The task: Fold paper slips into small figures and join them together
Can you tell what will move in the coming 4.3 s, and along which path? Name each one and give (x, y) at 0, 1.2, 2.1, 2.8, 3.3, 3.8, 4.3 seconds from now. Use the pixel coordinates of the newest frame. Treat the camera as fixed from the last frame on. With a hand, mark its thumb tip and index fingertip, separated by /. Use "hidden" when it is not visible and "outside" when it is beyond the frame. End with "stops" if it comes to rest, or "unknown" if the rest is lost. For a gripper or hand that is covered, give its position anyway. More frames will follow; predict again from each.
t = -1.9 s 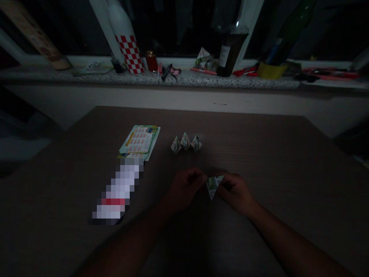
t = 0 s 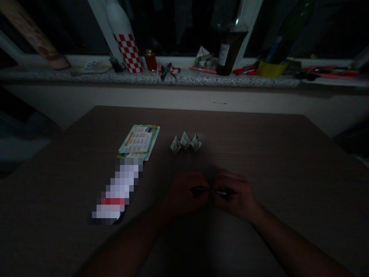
folded paper figure: (211, 191) (210, 185) (207, 174) (209, 181) (214, 181) (215, 184) (215, 188)
left hand: (209, 192)/(209, 194) (208, 185)/(209, 186) (206, 179)/(207, 172) (208, 188)/(212, 177) (210, 191)/(215, 180) (212, 182)/(212, 180) (214, 190)/(214, 187)
right hand: (213, 192)/(217, 197) (214, 187)/(210, 187) (213, 178)/(211, 174) (215, 178)/(207, 172) (215, 181)/(206, 177) (214, 182)/(212, 181) (213, 187)/(216, 184)

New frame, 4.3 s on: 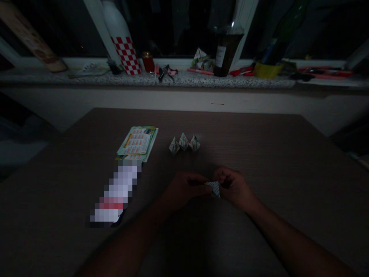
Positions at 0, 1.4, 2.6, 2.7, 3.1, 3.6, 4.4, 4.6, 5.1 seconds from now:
folded paper figure: (214, 189) (212, 181) (210, 179) (209, 179) (208, 181) (211, 195) (211, 181) (209, 182) (211, 190)
left hand: (213, 190)/(213, 188) (212, 181)/(210, 198) (214, 182)/(210, 203) (214, 183)/(209, 203) (213, 183)/(208, 200) (209, 184)/(203, 200) (206, 175)/(206, 184) (205, 174)/(204, 182) (209, 182)/(208, 191)
right hand: (212, 187)/(215, 185) (216, 176)/(219, 193) (215, 182)/(216, 200) (216, 182)/(220, 200) (217, 179)/(220, 197) (214, 182)/(219, 199) (217, 174)/(216, 188) (212, 181)/(219, 192) (212, 181)/(217, 194)

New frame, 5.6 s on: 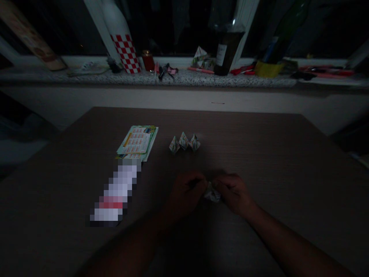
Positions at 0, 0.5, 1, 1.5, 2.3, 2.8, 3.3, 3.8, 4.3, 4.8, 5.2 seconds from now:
folded paper figure: (212, 192) (220, 178) (222, 182) (210, 181) (214, 186) (209, 179) (209, 178) (208, 178) (207, 181) (205, 186) (209, 176)
left hand: (206, 183)/(205, 190) (212, 189)/(211, 196) (220, 195)/(217, 199) (210, 177)/(206, 187) (215, 182)/(210, 192) (209, 176)/(206, 186) (209, 175)/(205, 186) (210, 182)/(208, 187) (209, 178)/(205, 183) (207, 177)/(203, 179) (206, 177)/(204, 178)
right hand: (212, 181)/(221, 197) (227, 163)/(221, 173) (222, 166)/(219, 175) (214, 178)/(219, 190) (217, 180)/(224, 197) (214, 181)/(221, 196) (211, 185)/(219, 198) (210, 186)/(218, 200) (209, 188)/(221, 202) (209, 191)/(218, 203) (215, 173)/(213, 181)

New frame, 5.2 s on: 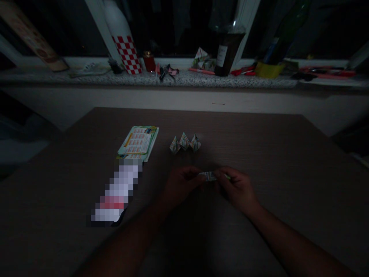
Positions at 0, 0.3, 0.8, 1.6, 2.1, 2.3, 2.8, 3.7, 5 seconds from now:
folded paper figure: (210, 177) (209, 175) (213, 171) (208, 173) (205, 175) (207, 176) (202, 176) (201, 173) (195, 142)
left hand: (207, 178)/(205, 179) (207, 176)/(206, 178) (206, 172)/(207, 169) (205, 177)/(207, 176) (205, 176)/(205, 178) (205, 178)/(205, 179) (202, 173)/(202, 177) (203, 173)/(205, 176) (192, 164)/(194, 163)
right hand: (216, 173)/(213, 181) (216, 171)/(213, 183) (215, 178)/(211, 170) (209, 175)/(207, 179) (211, 178)/(210, 183) (210, 178)/(210, 184) (210, 179)/(212, 176) (207, 180)/(200, 172) (198, 145)/(197, 147)

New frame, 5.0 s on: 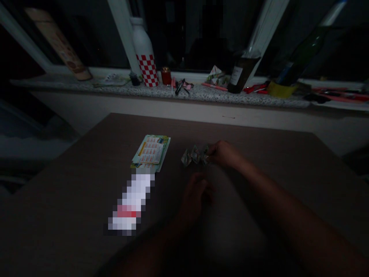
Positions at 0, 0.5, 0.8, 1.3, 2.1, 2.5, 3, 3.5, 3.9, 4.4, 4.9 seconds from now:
green printed paper slip: (149, 151) (149, 151) (149, 151) (152, 145) (154, 145) (198, 190) (220, 194) (220, 198) stops
left hand: (205, 180)/(206, 178) (208, 183)/(209, 181) (210, 185)/(209, 181) (162, 164)/(158, 155) (159, 155)/(152, 161) (204, 189)/(192, 193) (214, 188)/(208, 182) (214, 189)/(212, 192) stops
right hand: (209, 159)/(209, 161) (208, 160)/(207, 161) (209, 160)/(207, 159) (189, 175)/(188, 174) (201, 191)/(198, 190) (201, 199)/(206, 166) (221, 190)/(219, 182) (220, 192)/(216, 187) stops

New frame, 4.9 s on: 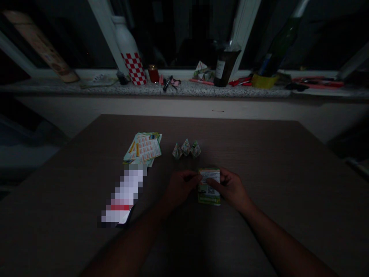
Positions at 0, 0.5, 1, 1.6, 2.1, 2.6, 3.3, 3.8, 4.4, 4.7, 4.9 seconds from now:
green printed paper slip: (209, 186) (207, 185) (204, 184) (199, 185) (198, 186) (198, 186) (198, 186) (209, 174) (203, 182) stops
left hand: (202, 176)/(202, 182) (200, 174)/(200, 181) (197, 173)/(198, 177) (193, 174)/(193, 178) (192, 175)/(191, 180) (193, 175)/(191, 180) (192, 175)/(192, 179) (198, 180)/(201, 178) (198, 180)/(197, 166) (195, 177)/(193, 175) (196, 178)/(193, 177)
right hand: (207, 180)/(206, 175) (209, 180)/(208, 173) (210, 179)/(208, 171) (212, 179)/(212, 167) (208, 184)/(205, 175) (210, 191)/(205, 176) (209, 199)/(207, 169) (223, 169)/(214, 169) (212, 183)/(212, 171) (215, 179)/(213, 178) (215, 180)/(213, 178)

